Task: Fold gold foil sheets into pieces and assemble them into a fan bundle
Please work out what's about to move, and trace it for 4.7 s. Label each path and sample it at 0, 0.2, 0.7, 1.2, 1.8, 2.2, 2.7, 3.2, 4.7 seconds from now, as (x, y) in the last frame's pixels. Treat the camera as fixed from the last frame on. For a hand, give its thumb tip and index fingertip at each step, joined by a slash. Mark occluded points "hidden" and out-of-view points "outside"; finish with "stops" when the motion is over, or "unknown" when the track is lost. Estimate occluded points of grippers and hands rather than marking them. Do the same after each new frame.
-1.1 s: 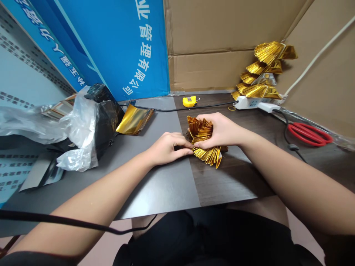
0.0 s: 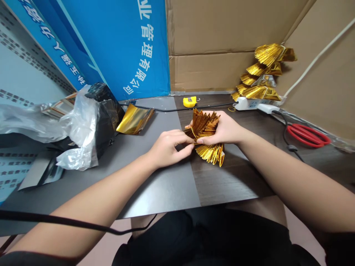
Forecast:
folded gold foil fan bundle: (207, 137) (207, 136) (208, 136) (208, 135) (208, 135) (208, 136) (206, 139) (210, 135) (202, 144)
left hand: (193, 145)/(194, 147) (192, 143)/(193, 145) (195, 142)/(195, 143) (196, 144)/(197, 146) (198, 147)/(198, 147) (195, 144)/(195, 146) (196, 144)/(196, 146) (201, 152)/(200, 149) (202, 144)/(199, 142)
right hand: (196, 144)/(191, 127) (197, 144)/(190, 126) (198, 144)/(191, 127) (198, 143)/(190, 126) (197, 144)/(190, 126) (197, 145)/(189, 126) (200, 148)/(190, 130) (201, 145)/(190, 124) (195, 138)/(189, 136)

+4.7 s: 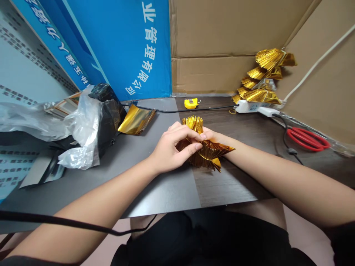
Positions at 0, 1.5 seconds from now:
left hand: (203, 145)/(200, 143) (206, 143)/(190, 137)

